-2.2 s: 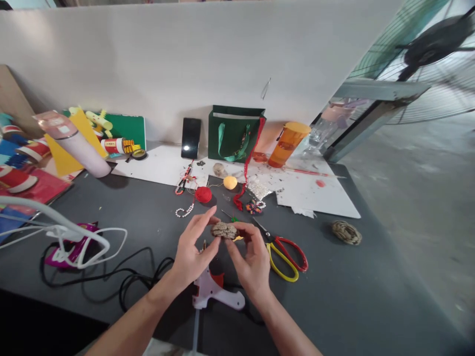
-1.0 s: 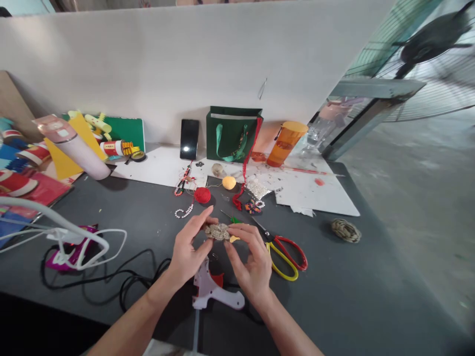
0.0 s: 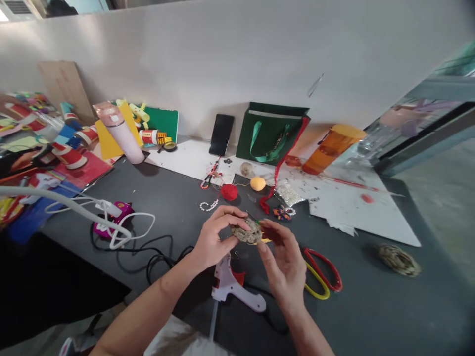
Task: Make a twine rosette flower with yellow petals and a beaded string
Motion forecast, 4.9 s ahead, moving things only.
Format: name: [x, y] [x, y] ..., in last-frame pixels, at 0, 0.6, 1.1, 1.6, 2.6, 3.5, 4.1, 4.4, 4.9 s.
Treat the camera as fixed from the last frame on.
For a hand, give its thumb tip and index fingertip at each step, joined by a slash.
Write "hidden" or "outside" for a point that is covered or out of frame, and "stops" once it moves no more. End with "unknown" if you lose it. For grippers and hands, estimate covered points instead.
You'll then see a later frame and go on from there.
left hand: [238, 234]/[250, 231] [237, 222]/[245, 204] [236, 216]/[250, 217] [237, 223]/[244, 216] [251, 232]/[255, 228] [251, 230]/[258, 236] [254, 236]/[256, 242] [256, 237]/[256, 243] [257, 238]/[262, 240]
right hand: [258, 240]/[261, 223] [251, 243]/[259, 223] [250, 240]/[256, 223] [261, 235]/[249, 227] [262, 230]/[248, 233] [255, 240]/[251, 229] [256, 239]/[246, 238] [256, 241]/[248, 240] [256, 238]/[255, 237]

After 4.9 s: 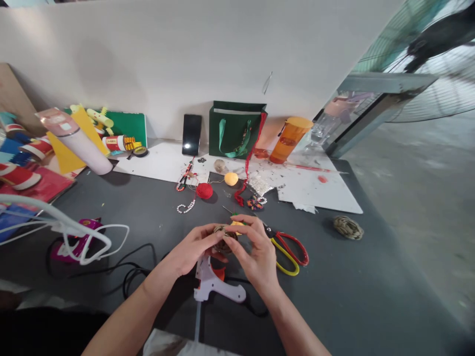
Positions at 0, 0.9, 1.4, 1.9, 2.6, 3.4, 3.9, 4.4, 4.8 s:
coiled twine rosette: [222, 235] [214, 218] [225, 227] [227, 226] [223, 228] [224, 230] [225, 226] [223, 223] [220, 225]
left hand: [227, 233]/[234, 234] [212, 218]/[216, 214] [225, 229]/[229, 220] [226, 233]/[225, 221] [225, 229]/[222, 221] [226, 235]/[224, 223] [225, 229]/[222, 220] stops
right hand: [227, 233]/[226, 233] [198, 313]/[201, 315] [229, 231]/[231, 223] [231, 228]/[232, 222] [228, 232]/[231, 220] [228, 231]/[229, 220] [229, 229]/[232, 217] [229, 225]/[230, 217] [227, 231]/[226, 221]

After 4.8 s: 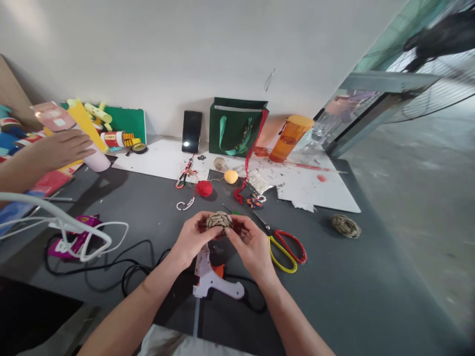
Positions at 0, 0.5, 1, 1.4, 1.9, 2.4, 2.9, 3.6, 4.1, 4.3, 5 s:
coiled twine rosette: [220, 222] [223, 224] [222, 225] [224, 226] [222, 225] [220, 216] [219, 219] [220, 223] [212, 216] [207, 217] [182, 208]
white hot glue gun: [208, 279] [208, 279] [208, 279] [208, 279] [208, 279] [208, 279] [208, 279] [208, 279] [208, 279] [207, 278] [233, 258]
left hand: [225, 227]/[220, 219] [225, 225]/[223, 221] [226, 228]/[222, 219] [222, 221]/[222, 221] [213, 213]/[221, 216] [220, 224]/[215, 201] [220, 225]/[214, 210] [219, 221]/[221, 213] [214, 217]/[215, 207] [209, 212]/[210, 200] [178, 196]/[195, 193]
right hand: [227, 228]/[226, 219] [227, 230]/[225, 220] [229, 230]/[226, 220] [228, 232]/[225, 220] [233, 231]/[228, 224] [230, 230]/[234, 224] [230, 228]/[234, 222] [227, 226]/[228, 219] [225, 236]/[229, 241] [213, 289]/[214, 269] [235, 269]/[228, 264]

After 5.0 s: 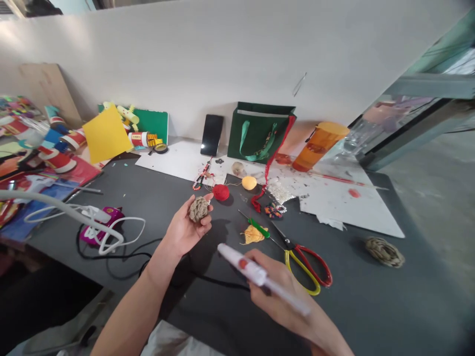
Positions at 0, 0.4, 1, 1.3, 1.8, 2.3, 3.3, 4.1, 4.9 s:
coiled twine rosette: [199, 210] [215, 223] [216, 214] [219, 216] [221, 217] [220, 216] [234, 232] stops
white hot glue gun: [249, 268] [273, 251] [268, 249] [269, 249] [270, 250] [270, 249] [286, 249] [280, 249] [276, 255]
left hand: [196, 197]/[213, 196] [220, 211]/[227, 204] [221, 215]/[218, 201] [225, 219]/[219, 206] [228, 222]/[220, 210] [224, 219]/[217, 208] [239, 233]/[230, 222] [241, 234]/[230, 223] [244, 239]/[239, 223]
right hand: [251, 280]/[242, 273] [259, 250]/[250, 261] [246, 250]/[248, 253] [249, 250]/[250, 241] [247, 247]/[248, 235] [249, 246]/[249, 238] [260, 243]/[257, 234] [257, 244]/[253, 239] [251, 250]/[252, 234]

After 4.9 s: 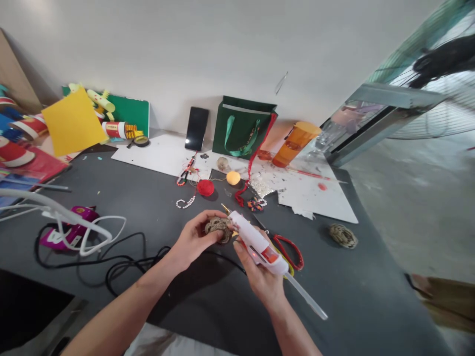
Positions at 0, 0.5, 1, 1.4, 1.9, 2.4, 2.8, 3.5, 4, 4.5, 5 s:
coiled twine rosette: [218, 229] [217, 227] [218, 224] [223, 226] [231, 234] [227, 229] [235, 225] [234, 224] [233, 223] [230, 224] [233, 222]
white hot glue gun: [258, 246] [265, 244] [264, 236] [264, 235] [265, 229] [265, 229] [268, 229] [268, 228] [270, 231] [262, 230] [262, 229]
left hand: [229, 233]/[224, 217] [225, 227]/[223, 214] [224, 225]/[217, 214] [227, 232]/[221, 216] [218, 237]/[230, 230] [227, 235]/[225, 211] [227, 233]/[226, 212] [223, 233]/[221, 217] [216, 227]/[220, 225] [215, 229]/[217, 230] [221, 231]/[218, 218]
right hand: [235, 243]/[236, 228] [241, 240]/[240, 236] [239, 232]/[240, 230] [236, 233]/[241, 233] [242, 230]/[242, 224] [240, 232]/[243, 227] [245, 228]/[247, 222] [244, 228]/[247, 222] [242, 230]/[247, 224] [236, 231]/[242, 224] [240, 228]/[240, 224]

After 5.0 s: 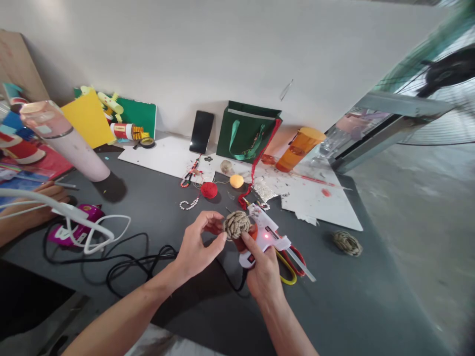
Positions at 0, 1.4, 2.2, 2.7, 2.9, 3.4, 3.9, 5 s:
coiled twine rosette: [237, 224] [232, 233] [228, 229] [226, 231] [228, 232] [226, 240] [226, 232] [220, 231]
white hot glue gun: [266, 232] [253, 231] [267, 232] [264, 231] [261, 232] stops
left hand: [224, 233]/[222, 221] [232, 234]/[231, 223] [233, 231]/[224, 228] [233, 234]/[231, 224] [235, 237]/[235, 227] [234, 236]/[237, 231] [227, 226]/[223, 223] [232, 234]/[226, 222]
right hand: [243, 231]/[244, 227] [243, 234]/[234, 235] [247, 231]/[246, 228] [245, 231]/[245, 228] [240, 233]/[243, 229] [239, 232]/[239, 231] [235, 234]/[240, 231] [236, 235]/[239, 234]

